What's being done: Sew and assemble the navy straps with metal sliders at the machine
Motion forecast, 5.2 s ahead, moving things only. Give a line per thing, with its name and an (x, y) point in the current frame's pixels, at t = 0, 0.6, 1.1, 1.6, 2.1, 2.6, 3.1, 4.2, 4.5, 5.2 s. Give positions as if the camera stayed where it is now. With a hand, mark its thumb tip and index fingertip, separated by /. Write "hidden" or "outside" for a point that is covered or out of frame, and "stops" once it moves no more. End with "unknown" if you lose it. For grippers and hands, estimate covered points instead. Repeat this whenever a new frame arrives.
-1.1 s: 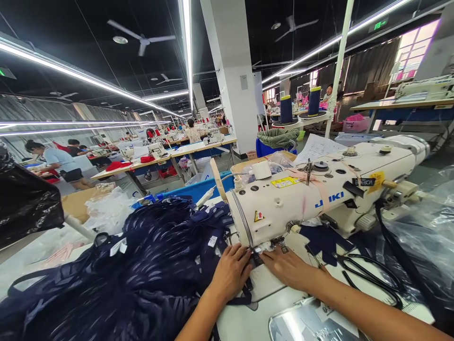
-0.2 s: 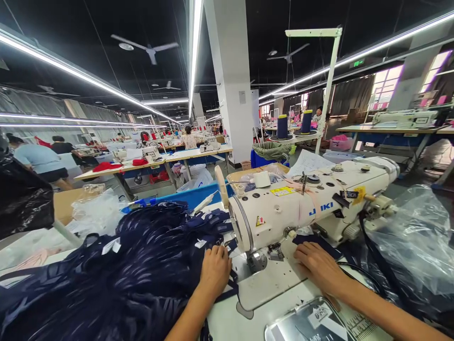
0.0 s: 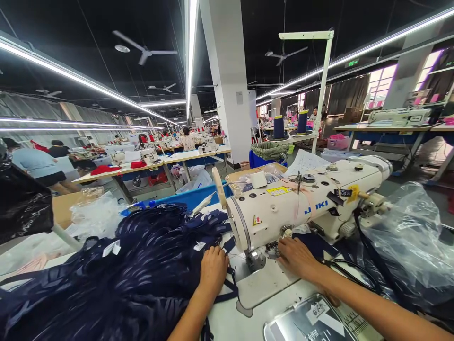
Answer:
navy strap with wide end tab: (228, 247) (232, 263) (231, 274) outside outside outside outside outside outside outside
left hand: (224, 257)/(225, 256) (228, 278)/(229, 284) (227, 299)/(227, 299) outside outside outside outside outside outside outside
right hand: (283, 256)/(280, 256) (252, 275)/(257, 282) (262, 285)/(266, 289) outside outside outside outside outside (258, 326)/outside outside

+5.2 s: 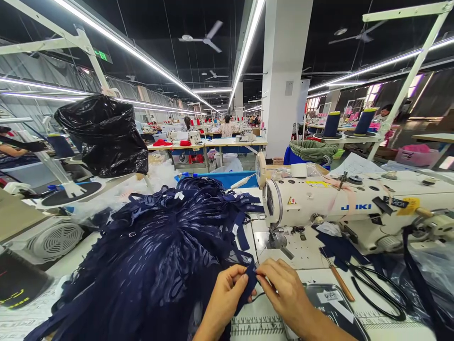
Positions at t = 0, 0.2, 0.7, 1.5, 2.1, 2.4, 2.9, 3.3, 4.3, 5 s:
navy strap with wide end tab: (247, 285) (251, 282) (245, 284) (252, 280) (250, 282) (257, 279) (256, 278) (250, 232) stops
left hand: (252, 273)/(254, 280) (253, 279)/(256, 285) (249, 271)/(251, 279) (253, 274)/(255, 280) (251, 270)/(253, 275) (256, 277)/(257, 277) (263, 274)/(256, 276) (240, 226)/(244, 231) (253, 242)/(252, 247) (252, 240)/(257, 243)
right hand: (263, 275)/(257, 280) (263, 275)/(258, 285) (276, 261)/(280, 275) (266, 278)/(258, 284) (271, 271)/(267, 279) (272, 271)/(269, 286) (275, 270)/(263, 261) (258, 245)/(259, 250) (256, 240)/(257, 250) (256, 241)/(258, 249)

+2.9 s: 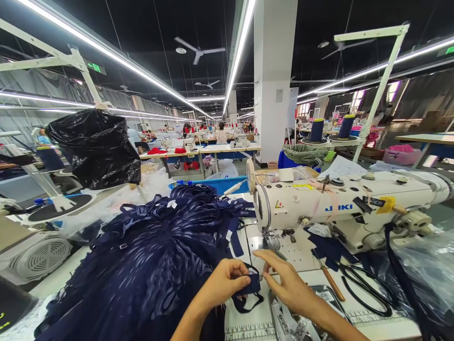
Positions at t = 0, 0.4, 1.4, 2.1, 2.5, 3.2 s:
navy strap with wide end tab: (248, 284) (242, 238) stops
left hand: (255, 279)/(249, 282) (232, 232)/(237, 237) (246, 248)/(245, 252) (245, 246)/(249, 248) stops
right hand: (267, 275)/(255, 266) (250, 250)/(252, 255) stops

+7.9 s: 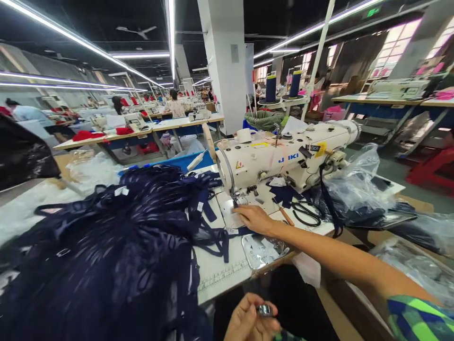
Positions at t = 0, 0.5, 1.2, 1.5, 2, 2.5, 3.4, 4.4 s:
small metal bobbin case: hidden (237, 299) (242, 304) (241, 301) (244, 302) (249, 308) (238, 309) (229, 303)
right hand: (239, 218)/(232, 216) (256, 290)/(253, 307) (241, 282)/(243, 298) (242, 273)/(242, 289) (251, 275)/(251, 294) (259, 303)/(257, 324) (254, 313)/(244, 306) (230, 311)/(227, 298)

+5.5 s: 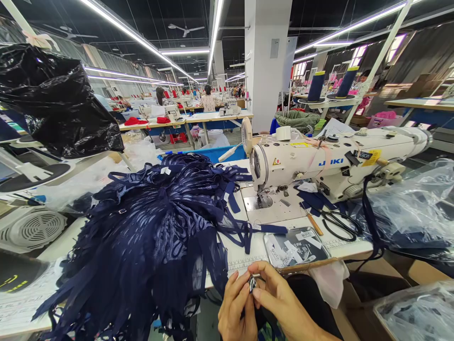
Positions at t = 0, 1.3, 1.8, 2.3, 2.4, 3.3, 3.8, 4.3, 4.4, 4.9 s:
small metal bobbin case: (253, 282) (246, 299) (255, 300) (249, 300) (248, 300) (250, 295) stops
left hand: (246, 293)/(252, 287) (247, 298)/(246, 285) (252, 297)/(259, 286) (249, 307)/(250, 293) (248, 308)/(248, 294) (245, 306)/(248, 290) (243, 306)/(250, 291) stops
right hand: (253, 290)/(249, 276) (257, 285)/(257, 303) (263, 282)/(261, 298) (259, 298)/(254, 296) (257, 302)/(252, 298) (244, 300)/(246, 294) (246, 304)/(247, 291) (247, 299)/(246, 291) stops

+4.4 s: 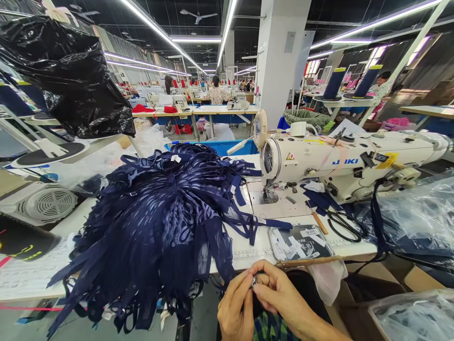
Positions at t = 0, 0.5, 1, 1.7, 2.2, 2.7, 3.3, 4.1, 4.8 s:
small metal bobbin case: (253, 281) (254, 281) (253, 280) (251, 278) (252, 278) (251, 280) (252, 290) (260, 294) (258, 299)
left hand: (246, 291)/(253, 277) (245, 292)/(254, 277) (244, 291)/(252, 278) (243, 289)/(250, 276) (243, 290)/(251, 278) (244, 293)/(252, 280) (253, 293)/(252, 281) (249, 286)/(257, 284) (256, 292)/(260, 289)
right hand: (252, 284)/(251, 277) (251, 285)/(252, 278) (251, 288)/(251, 279) (251, 287)/(248, 276) (255, 291)/(248, 279) (258, 292)/(249, 281) (258, 264)/(257, 273) (271, 261)/(266, 279) (283, 272)/(272, 278)

